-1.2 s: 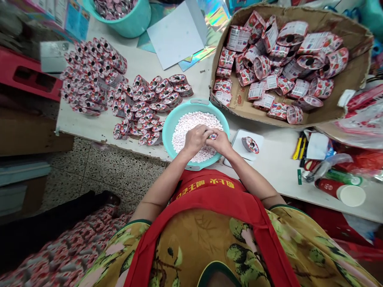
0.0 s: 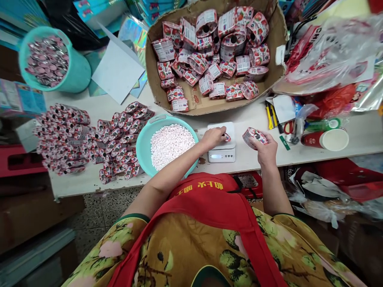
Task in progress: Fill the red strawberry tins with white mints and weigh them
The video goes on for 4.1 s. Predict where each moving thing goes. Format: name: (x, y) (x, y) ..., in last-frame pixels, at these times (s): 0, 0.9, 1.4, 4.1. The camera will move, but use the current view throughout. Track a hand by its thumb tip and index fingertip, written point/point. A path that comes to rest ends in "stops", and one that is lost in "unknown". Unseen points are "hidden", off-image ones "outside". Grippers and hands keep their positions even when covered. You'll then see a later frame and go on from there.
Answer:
red strawberry tin: (256, 138) (252, 137) (252, 140) (218, 136)
left hand: (227, 139)/(224, 135) (182, 136)/(181, 136) (219, 137)/(225, 132) (154, 157)/(156, 154)
right hand: (249, 139)/(256, 132) (247, 137)/(254, 131) (247, 140)/(253, 134) (222, 160)/(230, 157)

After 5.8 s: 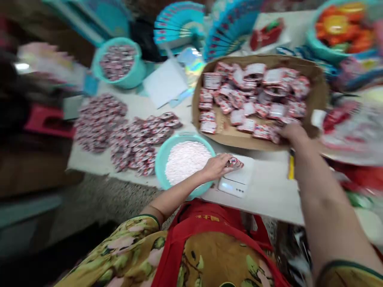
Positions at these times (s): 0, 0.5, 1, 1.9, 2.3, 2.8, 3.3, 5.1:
red strawberry tin: (234, 163) (89, 164) (102, 159) stops
red strawberry tin: (276, 133) hidden hidden (192, 169) (189, 168) (190, 166) (189, 165) (236, 165)
red strawberry tin: (247, 126) (247, 126) (247, 126) (247, 126) (247, 126) (247, 126) (247, 126) (233, 123)
left hand: (230, 168)/(230, 160) (96, 166)/(89, 166) (140, 154)/(142, 151) (174, 157)/(176, 160) (172, 155)/(173, 158) (177, 151)/(177, 155) (171, 148)/(175, 158) (188, 153)/(190, 155)

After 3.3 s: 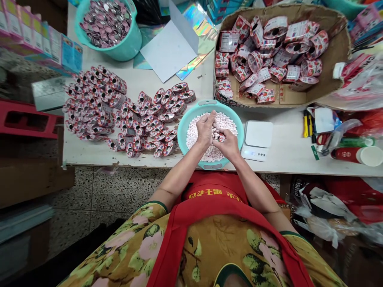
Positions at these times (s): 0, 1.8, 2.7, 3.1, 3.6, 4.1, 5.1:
red strawberry tin: (219, 136) (262, 132) stops
red strawberry tin: (254, 90) (250, 94) (224, 134) (221, 133) (222, 132) (228, 132) (293, 154)
left hand: (215, 108)/(214, 123) (215, 124)/(215, 127) (211, 108)/(212, 118) (211, 106)/(210, 119) (217, 104)/(216, 119) (230, 105)/(227, 121) (263, 132)/(267, 134)
right hand: (213, 141)/(215, 133) (247, 95)/(252, 88) (216, 139)/(217, 130) (214, 136)/(216, 128) (218, 136)/(218, 127) (222, 136)/(224, 129) (294, 154)/(298, 151)

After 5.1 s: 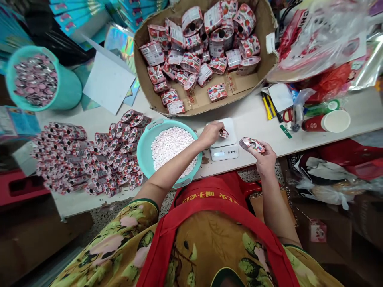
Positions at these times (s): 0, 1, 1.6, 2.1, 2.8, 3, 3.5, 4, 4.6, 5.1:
red strawberry tin: (223, 132) (219, 131) (136, 115) (124, 116) (111, 117) stops
red strawberry tin: (253, 145) (250, 145) (221, 134) (220, 134) (220, 134) (220, 134) (220, 134) (224, 134) (75, 186) (72, 194)
red strawberry tin: (217, 92) (217, 92) (217, 92) (217, 92) (222, 81) (267, 112) (256, 140) (266, 145) (235, 136) (211, 140)
left hand: (218, 132)/(223, 132) (211, 133)/(214, 128) (135, 118)/(125, 112) unknown
right hand: (248, 148)/(255, 141) (246, 148)/(253, 142) (218, 138)/(224, 130) (221, 98)/(225, 89) (216, 82)/(225, 73) (255, 117)/(273, 105) (252, 141)/(264, 136) (262, 146)/(273, 142) (231, 142)/(239, 130) (201, 146)/(211, 134)

